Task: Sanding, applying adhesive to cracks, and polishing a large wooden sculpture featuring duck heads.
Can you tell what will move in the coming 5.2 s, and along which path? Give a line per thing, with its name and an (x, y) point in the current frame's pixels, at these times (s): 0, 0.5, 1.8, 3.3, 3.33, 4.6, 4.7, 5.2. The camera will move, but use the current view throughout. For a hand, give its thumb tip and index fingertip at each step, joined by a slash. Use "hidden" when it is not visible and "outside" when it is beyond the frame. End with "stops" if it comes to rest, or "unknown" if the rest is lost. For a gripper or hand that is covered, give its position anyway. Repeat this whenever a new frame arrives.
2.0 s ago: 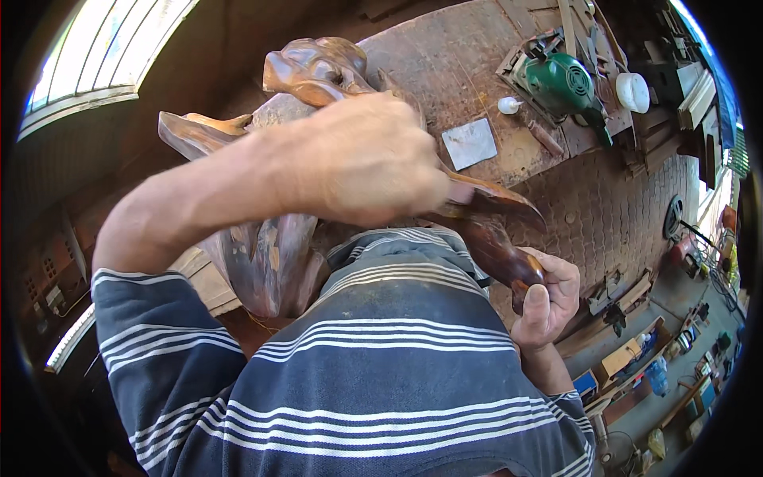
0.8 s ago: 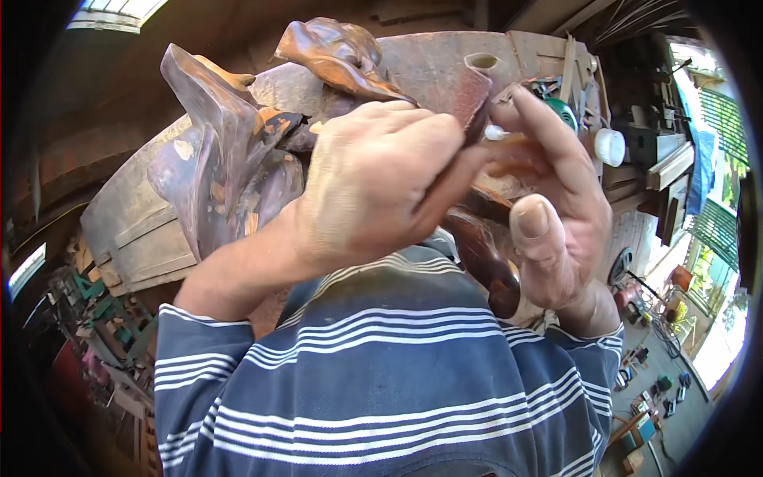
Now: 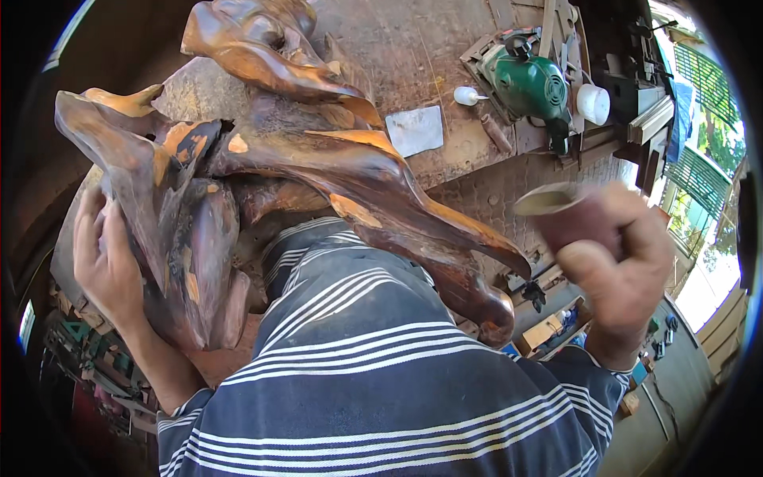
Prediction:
folded reddish-brown sandpaper: (570, 219) (458, 231) outside hidden hidden hidden hidden hidden
pale blue sandpaper sheet: (415, 130) (415, 130) (415, 130) (505, 169) (519, 181) (476, 333) (444, 285) (472, 291)
left hand: (95, 212)/(90, 196) (125, 197)/(110, 177) (128, 195)/(122, 195) (123, 253)/(98, 241) (132, 252)/(101, 235) (387, 158)/(373, 64) (386, 153)/(376, 60) (364, 140)/(364, 49)
right hand: (560, 251)/(577, 209) (466, 247)/(477, 229) (486, 16)/(528, 1) (507, 171)/(506, 157) (522, 186)/(519, 169) (490, 340)/(475, 322) (465, 301)/(438, 276) (490, 304)/(474, 286)

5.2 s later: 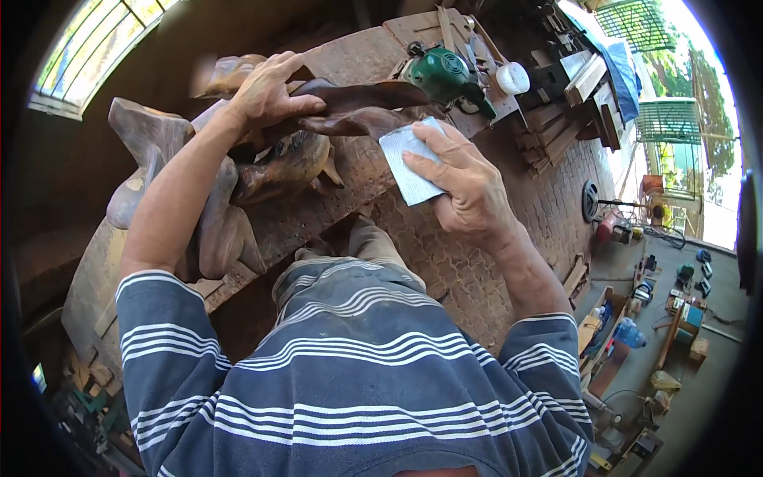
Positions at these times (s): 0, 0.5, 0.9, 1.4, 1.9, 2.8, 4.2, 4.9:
pale blue sandpaper sheet: (412, 161) (378, 132) (356, 142) (394, 150) (425, 176) (415, 178) (407, 134) (407, 134)
small white glue bottle: (401, 102) (401, 102) (401, 102) (401, 102) (401, 102) (401, 102) (492, 138) (370, 219)
left hand: (318, 109)/(310, 64) (325, 108)/(311, 65) (329, 107)/(318, 63) (323, 107)/(311, 68) (321, 115)/(307, 67) (308, 112)/(301, 68) (492, 225)/(447, 240) (389, 220)/(369, 225)
right hand: (445, 187)/(413, 158) (396, 153)/(373, 120) (379, 154)/(351, 128) (434, 165)/(398, 134) (445, 193)/(419, 163) (435, 195)/(411, 170) (495, 173)/(505, 113) (431, 198)/(443, 111)

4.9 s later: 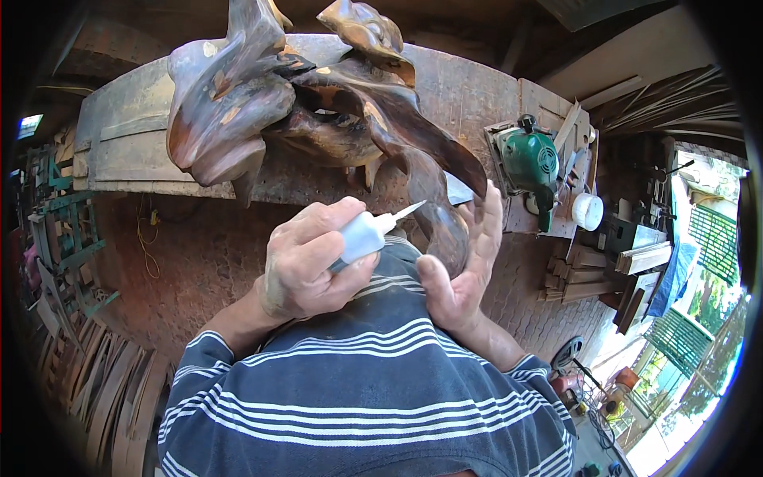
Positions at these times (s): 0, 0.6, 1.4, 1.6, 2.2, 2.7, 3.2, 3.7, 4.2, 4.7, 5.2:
small white glue bottle: (361, 236) (369, 226) (372, 222) (365, 214) (382, 215) (377, 210) (370, 204) (359, 240) (380, 259) (496, 294) (473, 238)
left hand: (371, 253)/(348, 245) (376, 244)/(346, 239) (377, 240)/(358, 227) (373, 232)/(354, 218) (387, 233)/(370, 219) (380, 224)/(362, 213) (377, 223)/(362, 208) (364, 266)/(356, 249) (371, 289)/(375, 252) (479, 313)/(466, 304) (385, 272)/(368, 236)
right hand: (421, 264)/(499, 196) (422, 250)/(493, 191) (425, 251)/(488, 189) (425, 249)/(493, 189) (427, 250)/(495, 186) (427, 250)/(494, 188) (429, 264)/(492, 186) (442, 247)/(458, 210) (465, 243)/(472, 220) (473, 316)/(489, 259) (458, 246)/(470, 221)

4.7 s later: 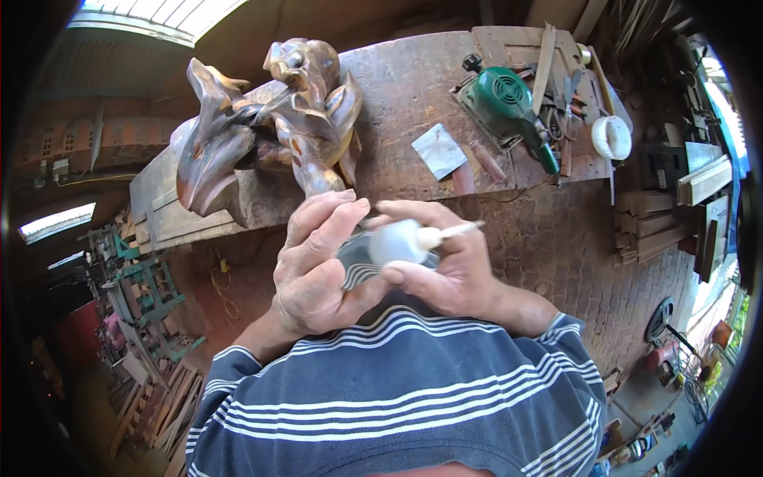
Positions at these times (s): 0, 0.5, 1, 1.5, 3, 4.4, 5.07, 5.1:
pale blue sandpaper sheet: (439, 151) (439, 151) (439, 151) (439, 151) (434, 152) (272, 214) (273, 180) (282, 195)
small white glue bottle: (402, 243) (455, 200) (493, 190) (523, 177) (515, 173) stops
left hand: (389, 269)/(354, 256) (300, 243)/(279, 216) (300, 238)/(281, 205) (318, 242)/(297, 231) (303, 231)/(290, 220) (297, 73)/(302, 89) stops
right hand: (384, 273)/(381, 205) (436, 214)/(444, 185) (480, 196)/(494, 180) (514, 179)/(531, 167) (448, 160)/(452, 157) (355, 269)/(330, 221) (339, 246)/(338, 212) (343, 257)/(343, 224)

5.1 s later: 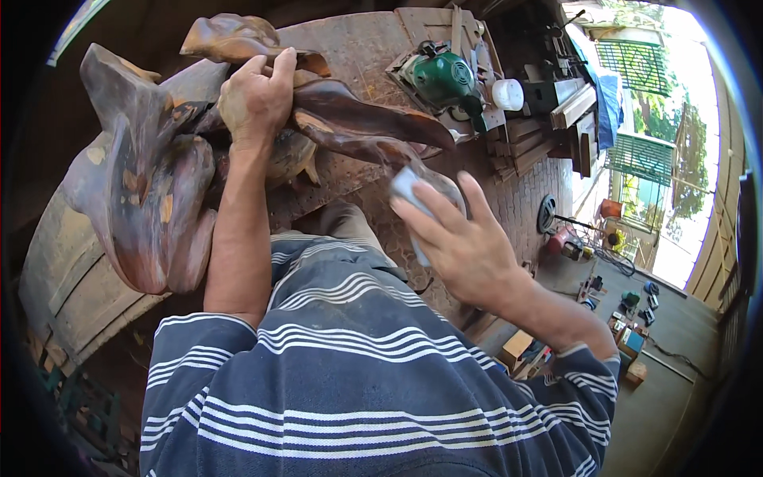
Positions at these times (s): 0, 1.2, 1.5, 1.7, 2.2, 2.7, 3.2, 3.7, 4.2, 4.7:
pale blue sandpaper sheet: (414, 211) (457, 184) (464, 230) (456, 221) (471, 260) (568, 296) (627, 318) (507, 271) (389, 218) (412, 243)
right hand: (429, 250)/(412, 220) (444, 205)/(423, 159) (454, 247)/(441, 207) (418, 240)/(399, 207) (452, 281)/(444, 258) (455, 241)/(447, 198) (418, 225)/(405, 190) (406, 229)/(397, 192) (406, 217)/(374, 188) (431, 246)/(405, 221)

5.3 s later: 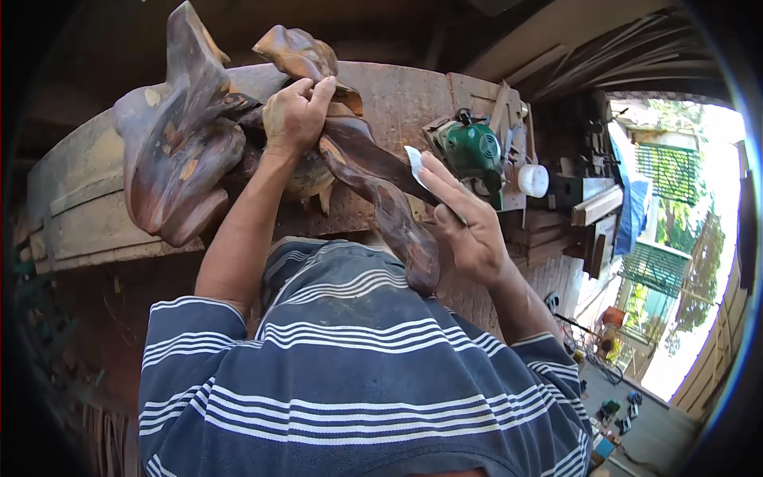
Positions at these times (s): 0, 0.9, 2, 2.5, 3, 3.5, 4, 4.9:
pale blue sandpaper sheet: (418, 166) (404, 181) (414, 157) (430, 133) (338, 147) (264, 110) (359, 120) (274, 159)
left hand: (331, 79)/(318, 98) (273, 89)/(284, 106) (308, 79)/(305, 106) (284, 84)/(293, 90) (177, 130)/(149, 140) (183, 125)/(163, 139) (182, 120)/(162, 136) (302, 178)/(293, 154)
right hand: (444, 205)/(428, 168) (434, 221)/(403, 180) (433, 199)/(403, 174) (459, 153)/(419, 126) (374, 153)/(324, 138) (285, 129)/(264, 125) (361, 131)/(343, 133) (423, 119)/(407, 80)

